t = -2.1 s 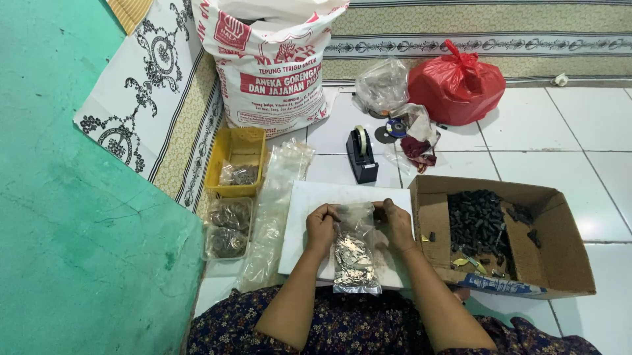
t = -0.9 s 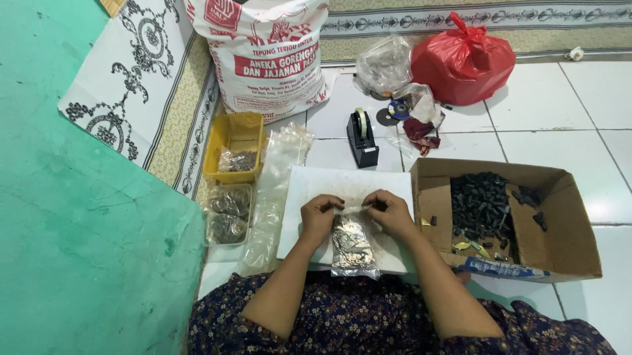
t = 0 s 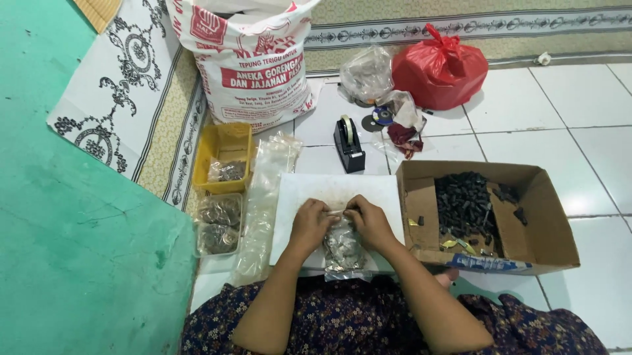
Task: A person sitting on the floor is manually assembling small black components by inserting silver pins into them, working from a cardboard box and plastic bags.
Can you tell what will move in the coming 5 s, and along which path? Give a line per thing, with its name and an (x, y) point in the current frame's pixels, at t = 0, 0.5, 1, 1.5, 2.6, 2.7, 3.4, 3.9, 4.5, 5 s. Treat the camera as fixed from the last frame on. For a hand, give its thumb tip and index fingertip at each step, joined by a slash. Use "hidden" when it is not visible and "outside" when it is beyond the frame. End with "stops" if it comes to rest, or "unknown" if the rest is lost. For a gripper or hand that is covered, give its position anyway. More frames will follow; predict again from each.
clear bag of silver metal pieces: (344, 245) (344, 234) (347, 233) (347, 233) (346, 235) (344, 236) (344, 238) (346, 236) (347, 237) (347, 214)
left hand: (333, 218)/(331, 213) (334, 216)/(332, 206) (339, 211)/(334, 203) (340, 210)/(334, 204) (339, 212)/(334, 204) (339, 212)/(334, 204) (338, 211)/(338, 210) (338, 209)/(336, 209) (348, 222)/(345, 212) (325, 211)/(332, 204)
right hand: (347, 213)/(346, 210) (356, 183)/(354, 176) (362, 147)/(373, 153) (361, 140)/(373, 143) (342, 214)/(346, 217) (342, 216)/(347, 217) (339, 215)/(345, 217) (340, 215)/(365, 207) (336, 247)/(366, 224) (354, 225)/(358, 210)

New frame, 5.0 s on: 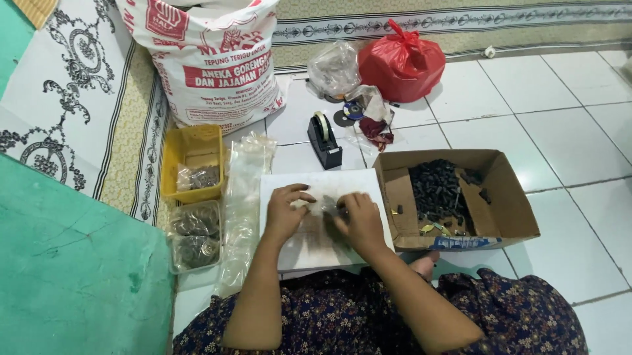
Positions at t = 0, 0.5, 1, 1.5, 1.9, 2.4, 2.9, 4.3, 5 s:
clear bag of silver metal pieces: (329, 210) (331, 218) (339, 221) (331, 215) (331, 218) (326, 218) (315, 202) (197, 156) (199, 166)
left hand: (307, 209)/(313, 201) (324, 205)/(324, 195) (340, 222)/(336, 197) (338, 223)/(326, 200) (338, 227)/(329, 204) (315, 218)/(284, 211) (297, 198)/(296, 205) (204, 180)/(201, 170) (324, 188)/(329, 173)
right hand: (337, 220)/(339, 205) (330, 234)/(337, 203) (343, 229)/(339, 217) (341, 226)/(336, 204) (341, 229)/(334, 206) (337, 218)/(355, 193) (325, 204)/(333, 197) (209, 170)/(205, 162) (350, 183)/(345, 169)

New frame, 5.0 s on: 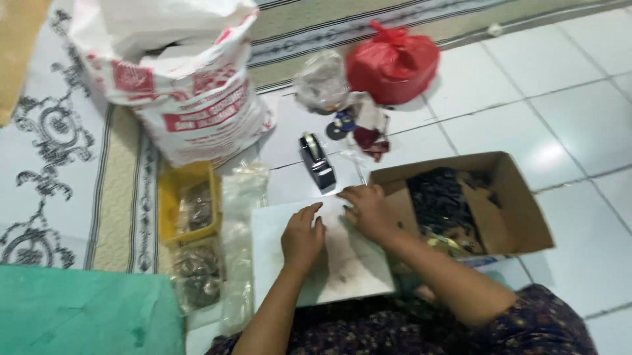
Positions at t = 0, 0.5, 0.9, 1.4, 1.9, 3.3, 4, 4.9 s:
small black component: hidden hidden hidden hidden (434, 205) (414, 228) (388, 270) (346, 250)
left hand: (317, 221)/(320, 206) (442, 230)/(445, 219) (435, 209)/(433, 196) (424, 206)/(422, 204) (430, 208)/(430, 203) (410, 231)/(405, 223) (387, 270)/(386, 265) (340, 253)/(342, 249)
right hand: (346, 210)/(339, 196) (486, 214)/(487, 204) (450, 206)/(449, 185) (451, 202)/(448, 189) (432, 208)/(433, 204) (419, 223)/(417, 220) (389, 269)/(390, 265) (349, 252)/(348, 246)

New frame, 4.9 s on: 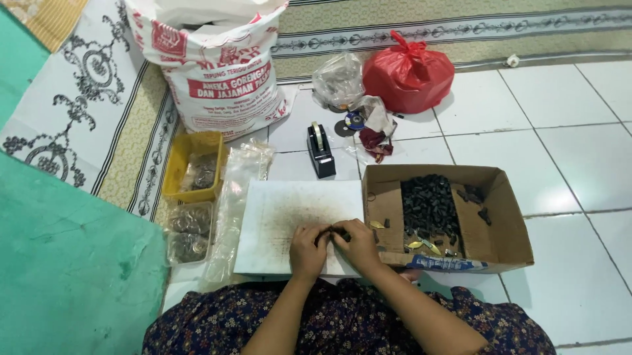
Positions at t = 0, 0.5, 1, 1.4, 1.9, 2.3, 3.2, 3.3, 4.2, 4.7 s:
small black component: (331, 230) (345, 229) (322, 226) stops
small black component: hidden hidden hidden hidden hidden (418, 201) (361, 239) (357, 243) (334, 242) (336, 249)
left hand: (325, 233)/(328, 229) (320, 231)/(320, 229) (386, 208)/(388, 198) (424, 205)/(428, 198) (425, 205)/(429, 200) (422, 198)/(418, 195) (362, 248)/(360, 241) (356, 252)/(354, 245) (325, 241)/(331, 238) (329, 246)/(334, 246)
right hand: (334, 234)/(334, 228) (340, 233)/(336, 221) (464, 202)/(469, 195) (431, 210)/(428, 205) (433, 203)/(437, 206) (424, 199)/(424, 199) (362, 238)/(362, 239) (358, 240)/(357, 242) (343, 240)/(347, 231) (341, 246)/(336, 238)

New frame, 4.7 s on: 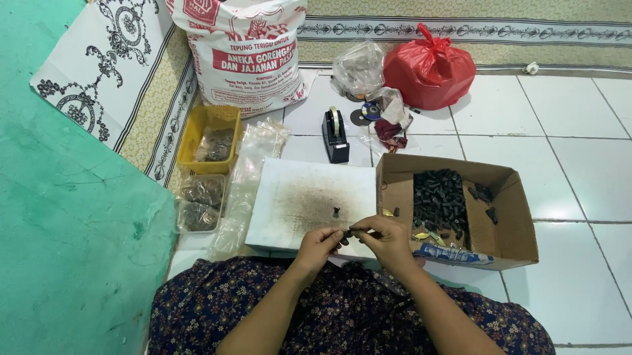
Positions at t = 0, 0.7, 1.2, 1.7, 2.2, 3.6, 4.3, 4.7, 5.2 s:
small black component: (347, 236) (349, 238) (351, 240) (324, 205) (321, 206) (319, 211) stops
small black component: hidden hidden hidden hidden hidden hidden (429, 209) (429, 205) (407, 220)
left hand: (342, 231)/(346, 232) (348, 237)/(345, 233) (350, 239)/(347, 236) (318, 203)/(314, 197) (320, 212)/(321, 202) (433, 208)/(426, 202) (425, 212)/(424, 209) (432, 210)/(432, 203) (407, 224)/(405, 220)
right hand: (357, 231)/(353, 223) (354, 241)/(352, 233) (350, 243)/(350, 235) (331, 206)/(334, 204) (330, 206)/(332, 207) (443, 211)/(442, 202) (434, 212)/(429, 206) (432, 208)/(435, 204) (411, 218)/(409, 217)

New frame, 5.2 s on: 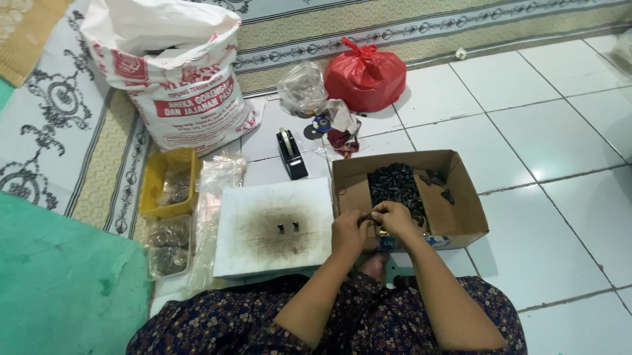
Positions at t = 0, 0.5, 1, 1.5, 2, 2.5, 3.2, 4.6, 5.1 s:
small black component: (368, 217) (324, 247) (318, 245) (319, 257) (321, 256) (293, 221) (285, 215) (278, 221) (278, 221)
left hand: (367, 221)/(365, 218) (329, 251)/(325, 245) (315, 249)/(316, 244) (315, 255)/(318, 253) (317, 255)/(318, 253) (286, 220)/(286, 219) (273, 222)/(277, 211) (397, 207)/(397, 203) (401, 199)/(400, 194)
right hand: (373, 214)/(372, 214) (367, 209)/(368, 207) (318, 240)/(319, 238) (316, 253)/(317, 249) (318, 255)/(320, 252) (289, 224)/(292, 218) (290, 215)/(289, 215) (413, 195)/(412, 195) (407, 193)/(407, 193)

